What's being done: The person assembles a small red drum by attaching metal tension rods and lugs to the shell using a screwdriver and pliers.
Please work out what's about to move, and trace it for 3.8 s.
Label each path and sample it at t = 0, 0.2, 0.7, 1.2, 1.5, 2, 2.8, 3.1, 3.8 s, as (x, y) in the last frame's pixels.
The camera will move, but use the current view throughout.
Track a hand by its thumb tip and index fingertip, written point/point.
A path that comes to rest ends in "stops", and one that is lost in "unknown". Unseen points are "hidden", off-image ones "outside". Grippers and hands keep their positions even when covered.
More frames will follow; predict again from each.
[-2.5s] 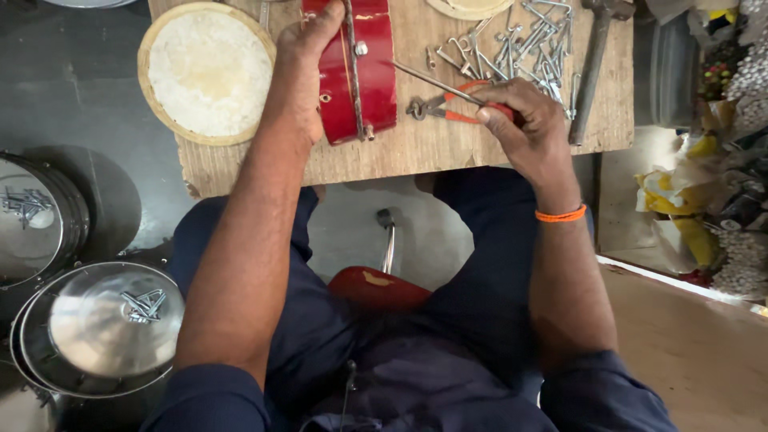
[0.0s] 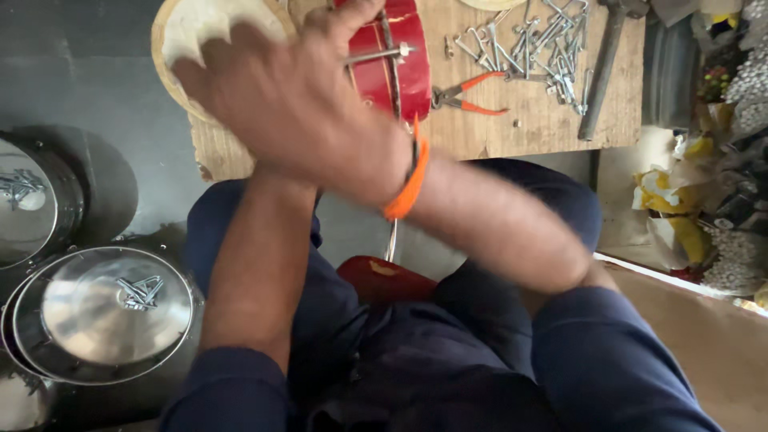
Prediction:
red drum shell: (389, 60) (372, 79) (380, 79) (392, 59) (373, 73) (378, 105) (358, 70) (351, 63) (369, 63)
red-handled screwdriver: (355, 59) (349, 144) (482, 68) (435, 122) (398, 165) (469, 65) (375, 147) (432, 110) (350, 77)
metal eye lug: (403, 50) (381, 48) (404, 88) (412, 69) (394, 64) (383, 105) (378, 50) (368, 46) (384, 79)
left hand: (376, 22)/(381, 24) (345, 11)/(354, 11) (381, 37)/(385, 41) (383, 35)/(379, 26) (360, 27)/(365, 21) (356, 72)/(364, 60) (339, 20)/(338, 7) (338, 16)/(339, 7) (351, 31)/(355, 31)
right hand: (255, 61)/(253, 56) (347, 223)/(327, 209) (525, 66)/(537, 30) unknown

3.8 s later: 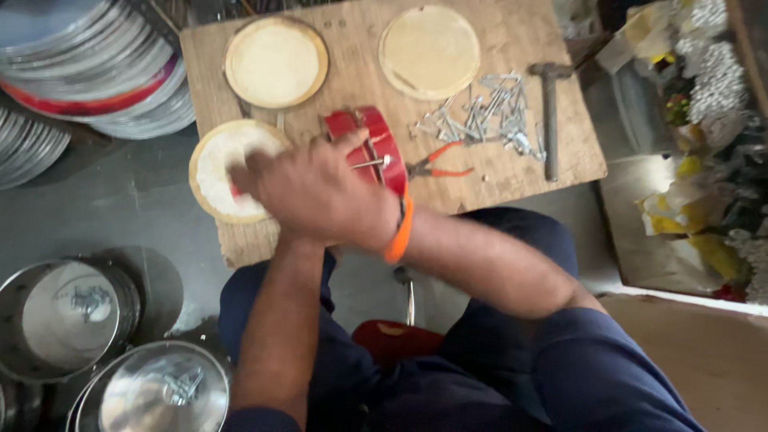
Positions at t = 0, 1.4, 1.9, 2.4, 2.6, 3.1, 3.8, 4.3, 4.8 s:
red drum shell: (373, 150) (363, 166) (353, 165) (358, 168) (352, 165) (363, 171) (335, 181) (266, 249) (313, 197)
red-handled screwdriver: (355, 167) (414, 111) (332, 191) (367, 257) (367, 257) (367, 257) hidden hidden hidden
metal eye lug: (386, 160) (382, 172) (374, 156) (376, 162) (363, 148) (366, 142) (337, 203) (333, 214) (328, 224)
left hand: (355, 130)/(359, 128) (355, 147)/(359, 143) (344, 141)/(346, 138) (340, 139)/(344, 131) (328, 131)/(324, 119) (324, 136)/(330, 126) (310, 173)/(318, 159) (241, 246)/(243, 235) (294, 203)/(298, 188)
right hand: (274, 203)/(260, 187) (440, 76)/(439, 73) (290, 251)/(266, 246) (422, 250)/(417, 222) (361, 258)/(358, 229) (420, 235)/(417, 232) (387, 296)/(394, 292) (370, 270)/(378, 270) (380, 264)/(390, 263)

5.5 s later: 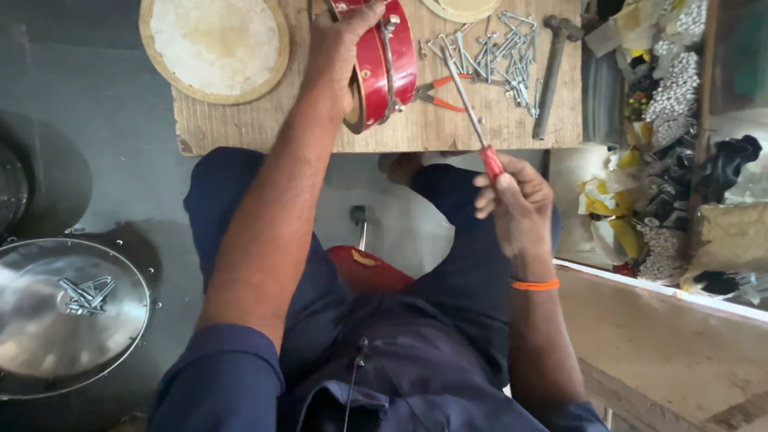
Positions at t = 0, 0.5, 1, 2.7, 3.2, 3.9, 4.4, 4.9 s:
red drum shell: (378, 62) (382, 67) (382, 69) (386, 80) (385, 79) (385, 66) (391, 70) (411, 53)
red-handled screwdriver: (476, 126) (440, 116) (437, 113) (413, 115) (407, 104) (399, 90) (457, 49) (410, 44)
metal eye lug: (392, 22) (397, 27) (397, 28) (404, 55) (402, 96) (402, 26) (416, 67) (415, 48)
left hand: (374, 6)/(373, 3) (377, 11)/(378, 9) (371, 8)/(374, 10) (369, 18)/(380, 26) (383, 42)/(388, 53) (359, 9)/(373, 9) (380, 33)/(391, 35) (371, 30)/(378, 30)
right hand: (500, 175)/(490, 163) (466, 158)/(458, 144) (464, 156)/(456, 142) (416, 202)/(404, 196) unknown

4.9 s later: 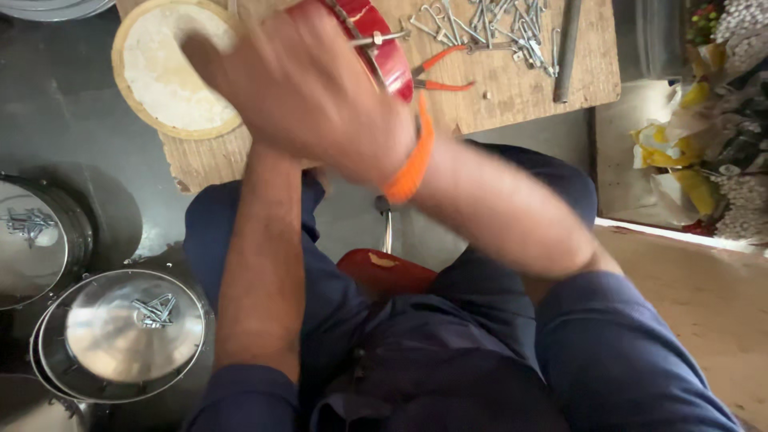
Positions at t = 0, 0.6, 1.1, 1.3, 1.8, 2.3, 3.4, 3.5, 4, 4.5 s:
red drum shell: (374, 46) (358, 80) (367, 48) (363, 72) (359, 73) (371, 44) (368, 35) (361, 67) (362, 80) (369, 33)
red-handled screwdriver: (360, 42) (429, 59) (377, 98) (358, 112) (430, 55) (363, 53) (365, 56) (345, 109) (444, 76) (388, 71)
metal eye lug: (377, 38) (385, 78) (383, 57) (381, 57) (388, 72) (390, 49) (392, 52) (389, 55) (398, 86) (395, 72)
left hand: (323, 33)/(334, 29) (336, 49)/(354, 46) (336, 42)/(346, 47) (334, 37)/(348, 49) (343, 44)/(353, 53) (332, 27)/(348, 39) (329, 26)/(344, 40) (334, 34)/(345, 50) (350, 52)/(361, 66) (336, 37)/(348, 50)
right hand: (271, 65)/(247, 38) (494, 19)/(476, 21) unknown

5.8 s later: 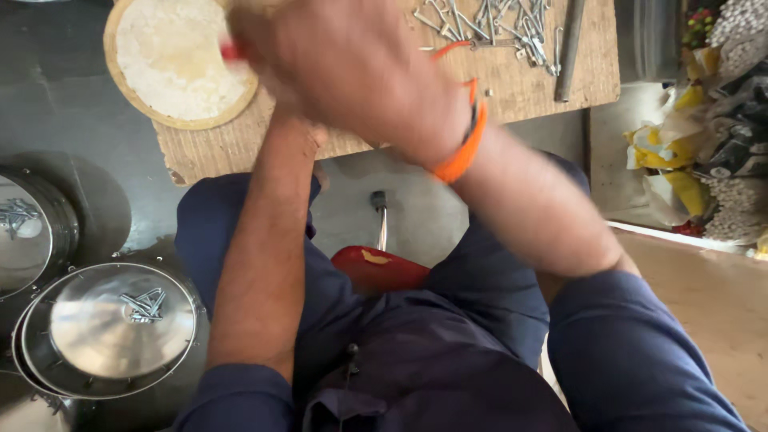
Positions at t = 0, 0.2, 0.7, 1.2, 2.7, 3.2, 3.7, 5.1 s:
red drum shell: (365, 61) (364, 65) (355, 66) (351, 60) (362, 53) (361, 50) (386, 40) (349, 15)
red-handled screwdriver: (359, 97) (353, 101) (413, 111) (473, 72) (436, 69) hidden hidden hidden
metal eye lug: (394, 42) (393, 37) (389, 43) (371, 38) (421, 31) (423, 34) (425, 37) hidden
left hand: (332, 30)/(348, 27) (340, 28)/(350, 30) (347, 33)/(350, 37) (330, 24)/(335, 30) (397, 25)/(401, 37) (410, 28)/(414, 28) (404, 24)/(397, 1) (391, 17)/(397, 16)

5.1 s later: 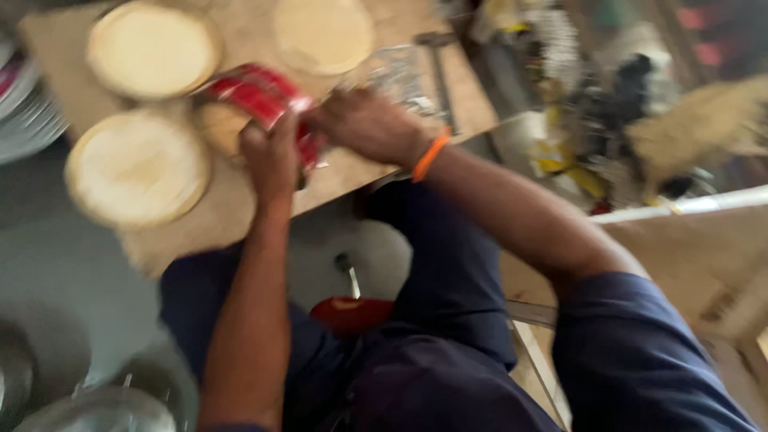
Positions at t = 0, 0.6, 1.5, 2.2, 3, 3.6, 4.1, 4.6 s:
red drum shell: (258, 120) (246, 121) (256, 137) (263, 145) (264, 144) (265, 147) (270, 144) (280, 137)
metal eye lug: hidden (315, 121) (301, 120) (299, 124) hidden hidden (325, 105) hidden
left hand: (291, 116)/(297, 114) (291, 117)/(299, 120) (277, 113)/(287, 118) (274, 113)/(285, 120) (266, 114)/(277, 116) (261, 114)/(270, 109) (259, 118)/(267, 117) (209, 137)/(221, 126)
right hand: (330, 133)/(319, 116) (310, 118)/(327, 137) (304, 123)/(307, 114) (302, 120)/(305, 115) (289, 124)/(290, 120) (282, 120)/(285, 113) (330, 98)/(323, 94) (305, 130)/(302, 124)

